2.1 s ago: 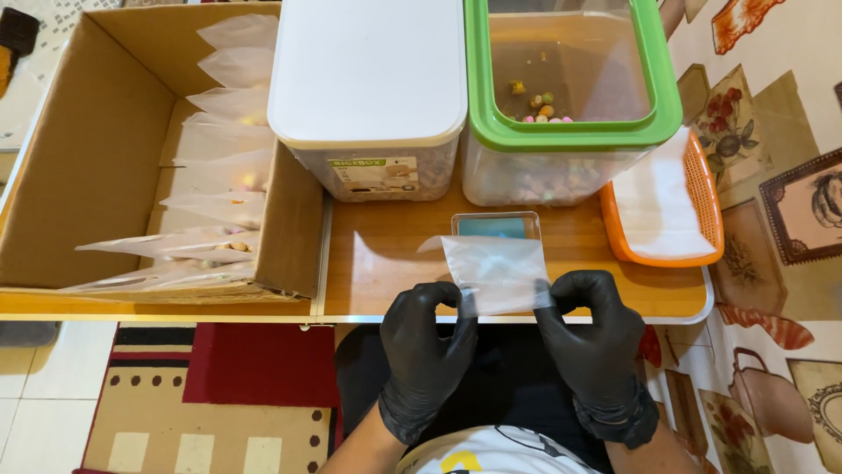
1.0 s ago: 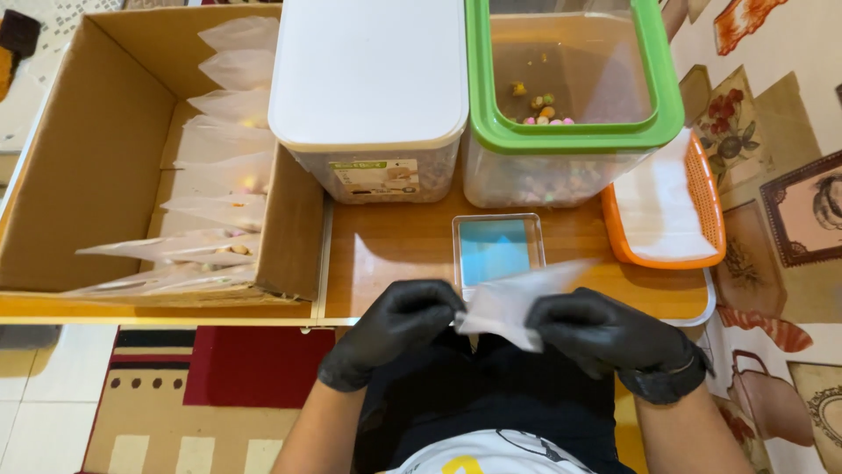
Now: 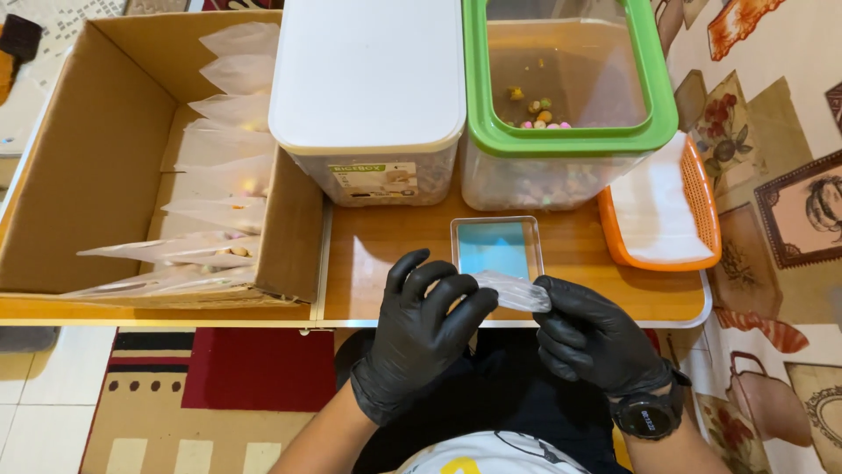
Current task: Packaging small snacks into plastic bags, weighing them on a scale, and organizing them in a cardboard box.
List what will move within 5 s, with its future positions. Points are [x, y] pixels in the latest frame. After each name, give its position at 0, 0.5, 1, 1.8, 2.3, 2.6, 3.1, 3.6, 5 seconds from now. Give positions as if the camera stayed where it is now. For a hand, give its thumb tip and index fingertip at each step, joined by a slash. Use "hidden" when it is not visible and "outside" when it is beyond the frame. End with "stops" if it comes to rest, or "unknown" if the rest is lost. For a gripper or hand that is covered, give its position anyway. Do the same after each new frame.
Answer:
translucent plastic bag: [510, 292] [507, 315] [503, 335] [479, 359] [484, 322] [489, 251] [497, 257] [489, 268] [495, 269]
left hand: [486, 293]/[488, 295] [463, 280]/[462, 281] [489, 291]/[490, 295] [497, 316]/[486, 303] [481, 303]/[458, 286] [485, 281]/[453, 249] [451, 273]/[452, 268] [465, 296]/[466, 291] [464, 301]/[460, 305]
right hand: [551, 290]/[545, 311] [544, 298]/[553, 303] [528, 324]/[512, 298] [532, 330]/[526, 325] [541, 305]/[541, 296] [572, 275]/[539, 260] [546, 308]/[527, 288] [512, 291]/[539, 274] [549, 282]/[558, 289]

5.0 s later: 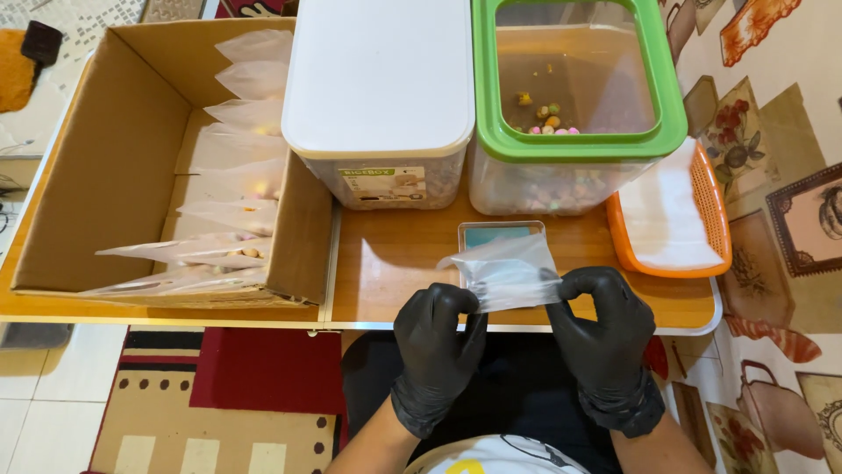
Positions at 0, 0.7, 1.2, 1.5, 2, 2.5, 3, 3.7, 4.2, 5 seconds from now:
left hand: [475, 304]/[471, 307] [468, 297]/[470, 274] [469, 296]/[468, 295] [469, 297]/[463, 300] [465, 296]/[464, 301] [460, 301]/[461, 298] [464, 290]/[462, 281] [468, 285]/[454, 276] [464, 298]/[463, 296] [471, 302]/[469, 306]
right hand: [559, 286]/[569, 293] [547, 281]/[552, 261] [555, 289]/[569, 289] [556, 289]/[564, 300] [560, 297]/[564, 300] [555, 292]/[560, 297] [545, 279]/[552, 266] [549, 280]/[570, 279] [547, 282]/[559, 285] [558, 282]/[567, 302]

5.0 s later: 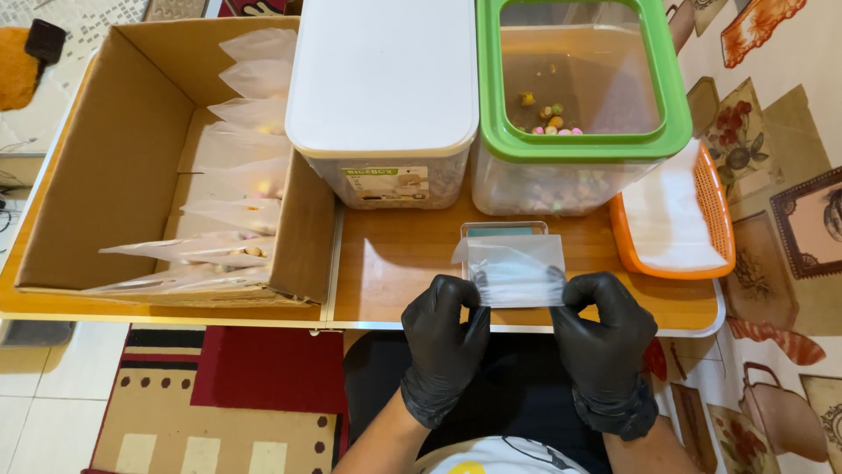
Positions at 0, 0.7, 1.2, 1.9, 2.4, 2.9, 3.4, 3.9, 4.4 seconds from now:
translucent plastic bag: [514, 270] [519, 266] [546, 212] [504, 225] [503, 223] [499, 244] [495, 252] [504, 277] [505, 281]
left hand: [473, 301]/[471, 306] [496, 285]/[496, 277] [495, 288]/[477, 293] [466, 277]/[466, 280] [467, 292]/[476, 283] [477, 295]/[479, 290] [464, 300]/[485, 271] [473, 302]/[473, 301] [474, 302]/[476, 295]
right hand: [560, 282]/[569, 302] [567, 279]/[571, 293] [510, 308]/[549, 288] [546, 291]/[549, 288] [550, 286]/[550, 274] [553, 284]/[558, 290] [551, 290]/[536, 266] [563, 287]/[563, 285] [561, 294]/[563, 292]

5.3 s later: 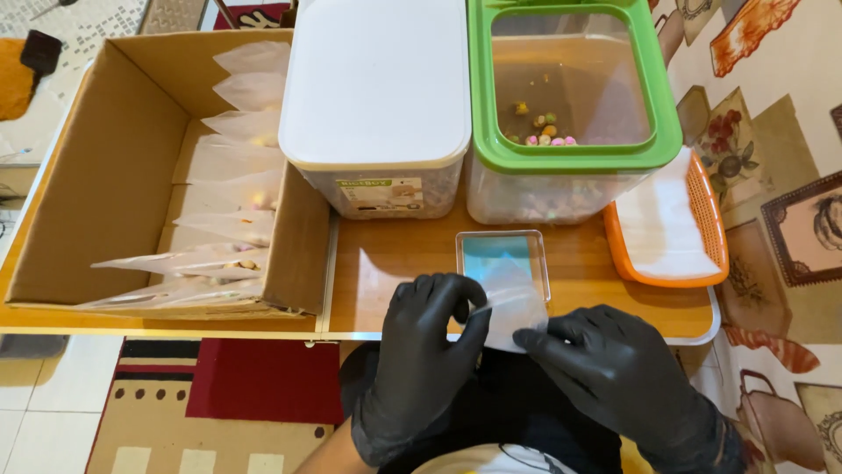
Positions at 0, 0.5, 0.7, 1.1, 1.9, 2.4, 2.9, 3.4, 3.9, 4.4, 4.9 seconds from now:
translucent plastic bag: [510, 305] [507, 301] [506, 298] [506, 301] [511, 305] [509, 276] [501, 246] [583, 228] [605, 211] [592, 218] [570, 217]
metal scoop: hidden hidden hidden hidden hidden [536, 146] [535, 158] [544, 86] [569, 131] [533, 116] [527, 135]
left hand: [482, 308]/[479, 308] [478, 305]/[477, 303] [481, 307]/[473, 303] [477, 322]/[474, 321] [511, 356]/[506, 252] [506, 314]/[504, 244] [499, 269]/[507, 223] [562, 261]/[571, 204] [586, 243]/[586, 191] [575, 251]/[573, 189] [559, 246]/[545, 187]
right hand: [539, 348]/[519, 334] [529, 351]/[520, 323] [533, 351]/[508, 331] [532, 358]/[515, 338] [554, 346]/[536, 328] [552, 105]/[568, 112] [539, 151]/[575, 139] [547, 122]/[585, 117] [539, 138]/[581, 138] [540, 119]/[589, 112] [566, 130]/[570, 134]

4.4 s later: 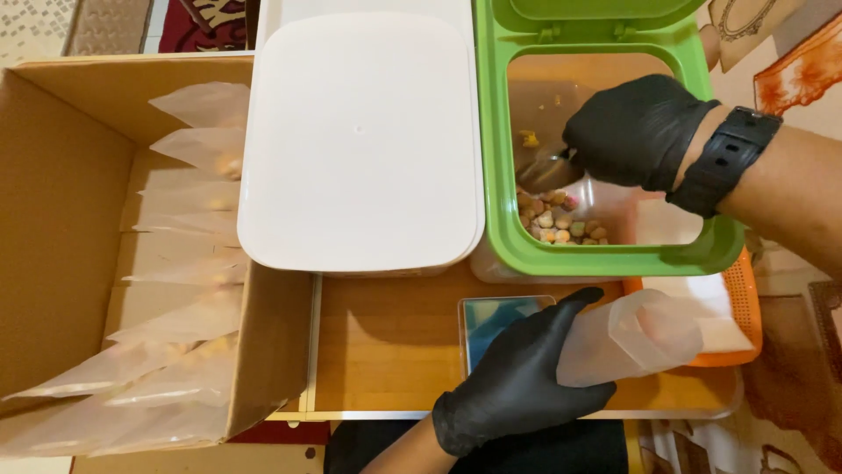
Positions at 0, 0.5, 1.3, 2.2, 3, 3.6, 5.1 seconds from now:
translucent plastic bag: [629, 340] [600, 328] [593, 324] [583, 344] [524, 358] [528, 399] [455, 428]
metal scoop: [547, 171] [538, 187] [531, 214] [552, 199] [579, 168] [562, 303] [442, 417]
left hand: [610, 389]/[602, 289] [588, 373]/[566, 277] [581, 366]/[572, 280] [571, 396]/[567, 302] [531, 411]/[536, 323] [534, 452]/[542, 357] [501, 400]/[484, 326]
right hand: [555, 174]/[613, 169] [584, 184]/[588, 188] [531, 213]/[548, 218] [570, 166]/[551, 162] [617, 124]/[571, 132] [616, 250]/[601, 252] [504, 431]/[463, 392]

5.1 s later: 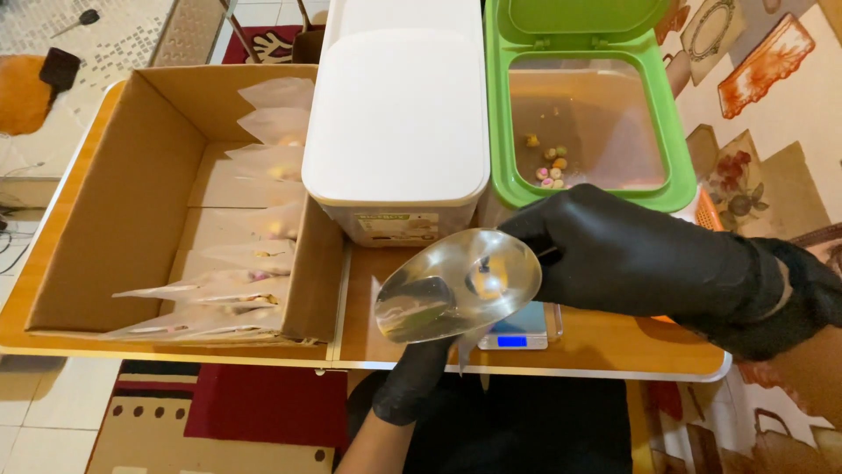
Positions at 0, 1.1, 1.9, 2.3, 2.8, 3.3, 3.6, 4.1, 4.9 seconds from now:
translucent plastic bag: [466, 350] [466, 292] [553, 328] [561, 332] [566, 334] [562, 314] [563, 316] [562, 311] [561, 310]
metal scoop: [457, 286] [617, 78] hidden hidden [553, 167] [544, 184] [533, 138] hidden hidden
left hand: [505, 324]/[492, 268] [408, 274]/[442, 253] [481, 285]/[510, 284] [491, 287]/[520, 290] [496, 290]/[517, 292] [495, 277]/[520, 259] [496, 278]/[520, 261] [494, 279]/[520, 275] [492, 277]/[520, 275]
right hand: [503, 289]/[473, 272] [673, 83]/[680, 63] [569, 138]/[560, 141] [570, 128]/[564, 131] [588, 140]/[583, 145] [577, 137]/[573, 143] [565, 133]/[558, 141] [525, 183]/[545, 184] [530, 187]/[534, 190]

